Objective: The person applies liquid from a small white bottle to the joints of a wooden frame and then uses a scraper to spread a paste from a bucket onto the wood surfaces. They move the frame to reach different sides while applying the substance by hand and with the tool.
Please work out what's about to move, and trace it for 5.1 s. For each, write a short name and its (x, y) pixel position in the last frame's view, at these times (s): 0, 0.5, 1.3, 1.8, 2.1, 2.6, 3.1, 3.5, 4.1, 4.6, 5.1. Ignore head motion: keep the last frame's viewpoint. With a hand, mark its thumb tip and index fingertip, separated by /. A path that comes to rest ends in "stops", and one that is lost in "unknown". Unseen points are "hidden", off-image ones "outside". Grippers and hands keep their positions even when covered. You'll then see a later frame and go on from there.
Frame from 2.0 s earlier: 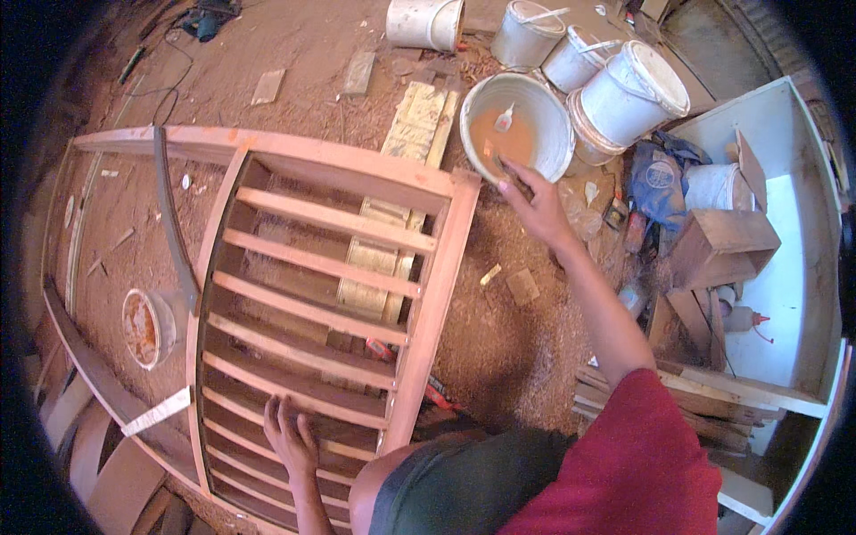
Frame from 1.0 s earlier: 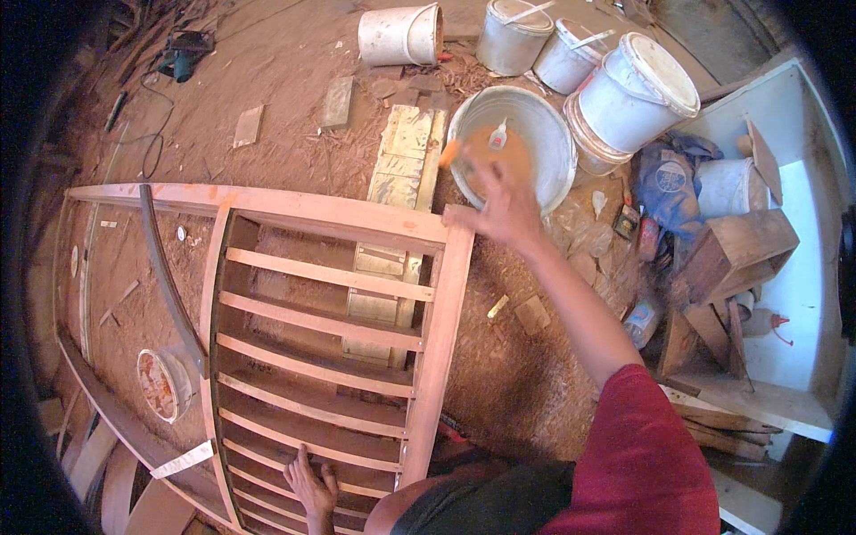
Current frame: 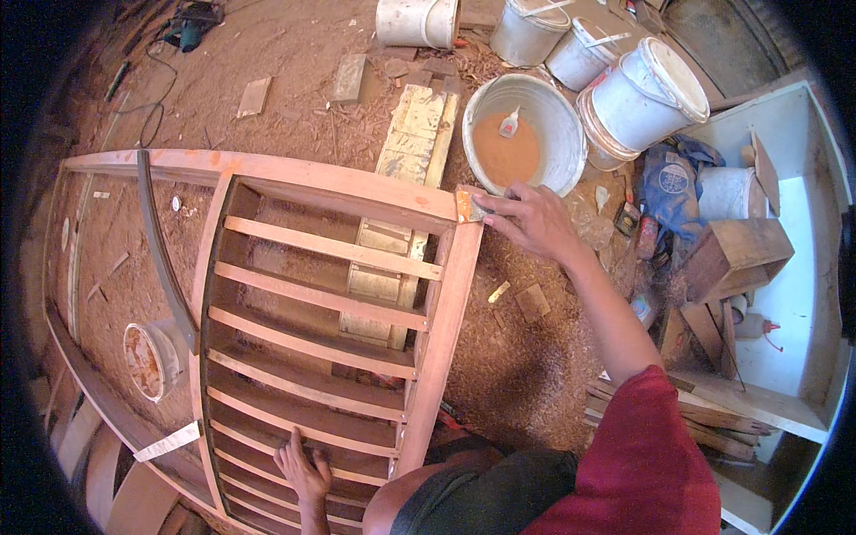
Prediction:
metal putty scraper: (476, 205) (495, 207) (501, 206) (470, 201) (483, 213) (458, 191) (440, 191) (371, 164) (358, 137) (328, 153) (329, 155)
right hand: (491, 222)/(482, 201) (504, 219)/(501, 205) (505, 202)/(539, 201) (497, 213)/(479, 193) (506, 224)/(492, 204) (484, 202)/(466, 184) (460, 202)/(447, 187) (382, 170)/(380, 156) (360, 138)/(357, 128) (336, 158)/(348, 147) (339, 158)/(334, 150)

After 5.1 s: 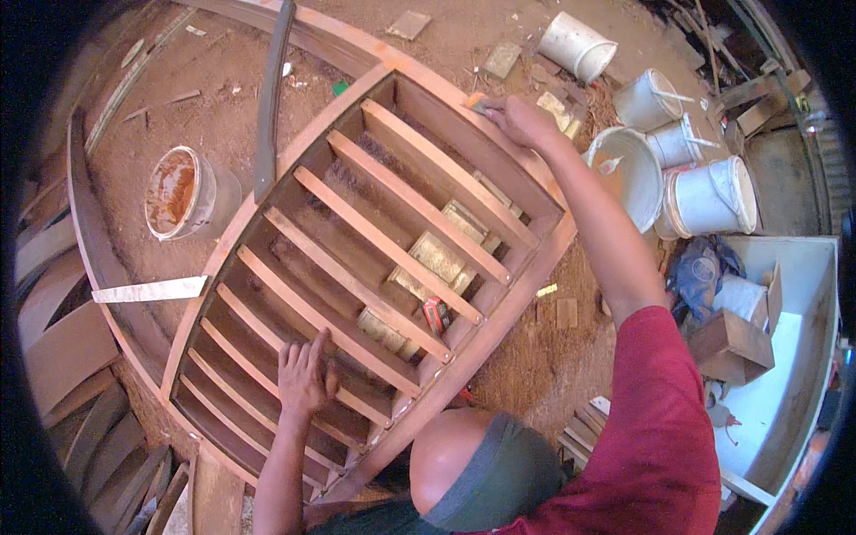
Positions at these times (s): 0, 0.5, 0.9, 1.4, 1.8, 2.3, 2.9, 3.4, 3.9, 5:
metal putty scraper: (483, 107) (486, 116) (501, 120) (452, 202) (471, 324) (471, 323) (694, 436) (767, 480) (818, 316) hidden
left hand: (329, 367)/(321, 329) (330, 366)/(320, 328) (332, 364)/(321, 329) (335, 371)/(324, 330) (340, 362)/(329, 324) (291, 443)/(271, 407) outside unknown
right hand: (492, 114)/(486, 105) (492, 129)/(486, 121) (504, 125)/(508, 116) (462, 216)/(460, 224) (472, 333)/(468, 336) (479, 326)/(476, 324) (701, 456)/(692, 437) (775, 487)/(760, 488) (824, 322)/(813, 332) unknown

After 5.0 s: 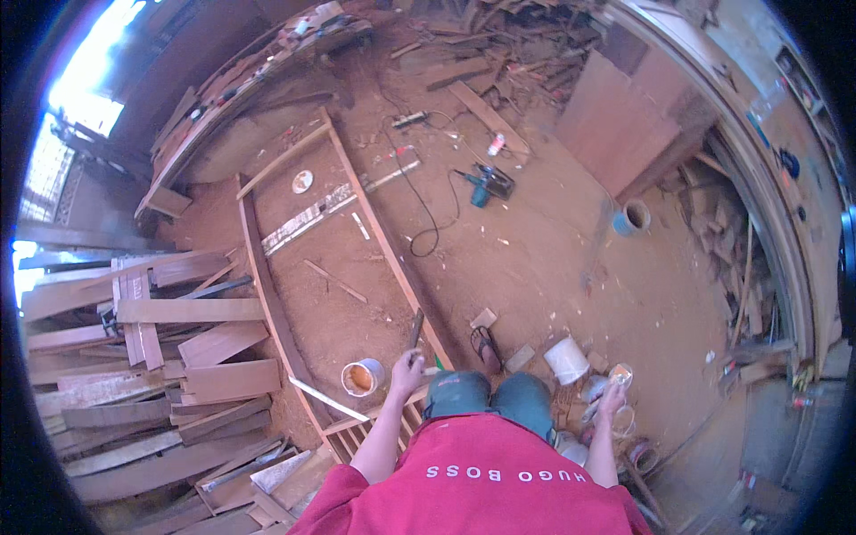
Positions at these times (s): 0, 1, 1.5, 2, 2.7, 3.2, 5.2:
metal putty scraper: (618, 379) (408, 172) (416, 211) hidden hidden hidden (274, 211)
slatted wooden door frame: (341, 321) (341, 321) (377, 292) (380, 297) (379, 294) (379, 277) (293, 291)
left hand: (420, 360)/(419, 354) (396, 239)/(392, 248) (405, 250)/(389, 257) (410, 261)/(396, 266) (415, 263)/(402, 267) (404, 260)/(391, 266) (240, 278)/(250, 300)
right hand: (615, 381)/(611, 382) (388, 160)/(396, 164) (401, 196)/(403, 205) (393, 211)/(394, 217) (396, 215)/(400, 219) (388, 213)/(393, 219) (265, 191)/(269, 202)

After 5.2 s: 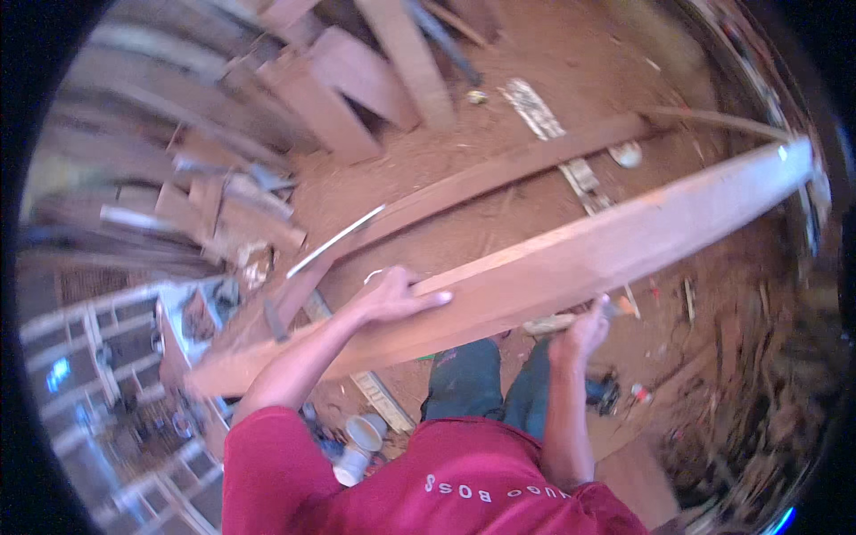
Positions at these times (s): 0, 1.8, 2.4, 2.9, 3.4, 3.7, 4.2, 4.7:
metal putty scraper: (568, 318) (444, 80) (447, 80) (468, 83) (412, 109) (395, 113) (378, 106) (461, 80)
slatted wooden door frame: (461, 254) (316, 217) (304, 231) (310, 245) (305, 258) (314, 261) (323, 249) (365, 202)
left hand: (441, 301)/(413, 300) (215, 236)/(214, 241) (213, 275)/(236, 244) (214, 287)/(238, 257) (211, 305)/(234, 278) (212, 309)/(234, 285) (210, 303)/(234, 283) (219, 308)/(241, 297)
right hand: (606, 299)/(587, 289) (423, 83)/(451, 71) (426, 78)/(472, 86) (458, 96)/(477, 91) (392, 112)/(435, 117) (376, 118)/(421, 119) (366, 112)/(402, 110) (421, 107)/(441, 108)

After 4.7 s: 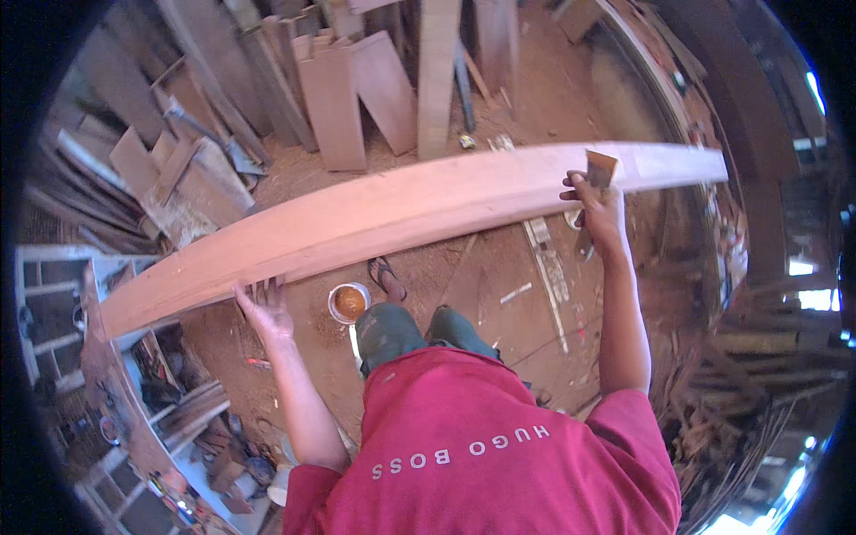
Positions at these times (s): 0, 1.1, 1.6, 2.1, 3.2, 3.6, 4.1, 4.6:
metal putty scraper: (599, 175) (540, 426) (525, 394) (521, 368) (567, 366) (598, 344) (625, 302) (612, 265)
slatted wooden door frame: (408, 214) (647, 178) stops
small white bucket of orange paste: (349, 302) (349, 302) (349, 302) (344, 302) (525, 272) (576, 256) (601, 253) (605, 262)
left hand: (233, 290)/(247, 283) (387, 370)/(386, 369) (370, 349)/(378, 352) (338, 314)/(342, 311) (508, 279)/(505, 277) (562, 260)/(558, 258) (586, 248)/(584, 244) (591, 260)/(590, 253)
right hand: (573, 179)/(568, 180) (546, 409)/(543, 414) (531, 373)/(529, 376) (519, 367)/(516, 366) (567, 365)/(564, 362) (598, 343)/(595, 339) (625, 302)/(624, 300) (612, 270)/(610, 270)

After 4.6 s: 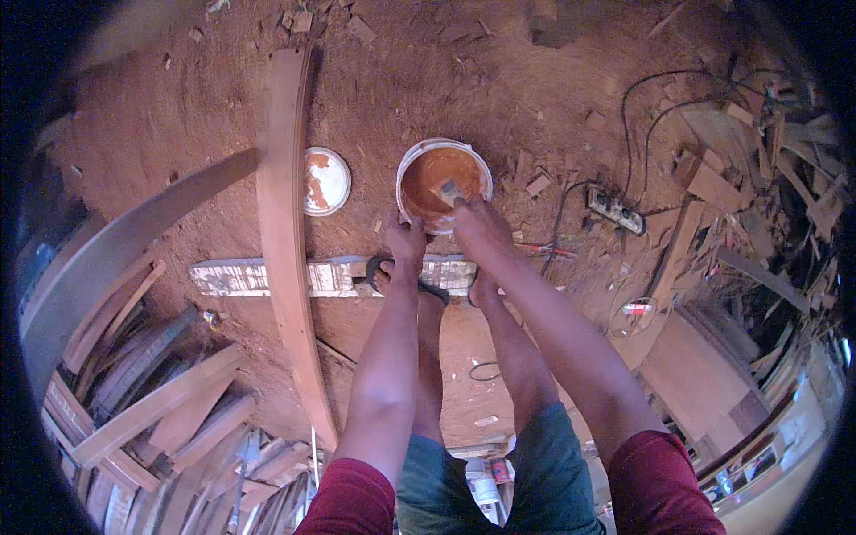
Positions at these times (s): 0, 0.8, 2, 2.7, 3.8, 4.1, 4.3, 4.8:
metal putty scraper: (453, 197) (645, 350) hidden hidden hidden hidden hidden hidden
small white bucket of orange paste: (443, 185) (644, 335) hidden hidden hidden hidden hidden hidden
left hand: (420, 215)/(405, 198) (534, 407)/(525, 373) unknown
right hand: (464, 221)/(464, 209) (640, 408)/(644, 377) (764, 312)/(758, 297) (829, 332)/(824, 321) (768, 268)/(757, 272) (743, 233)/(746, 213) (674, 288)/(685, 248) (408, 513)/(405, 497)

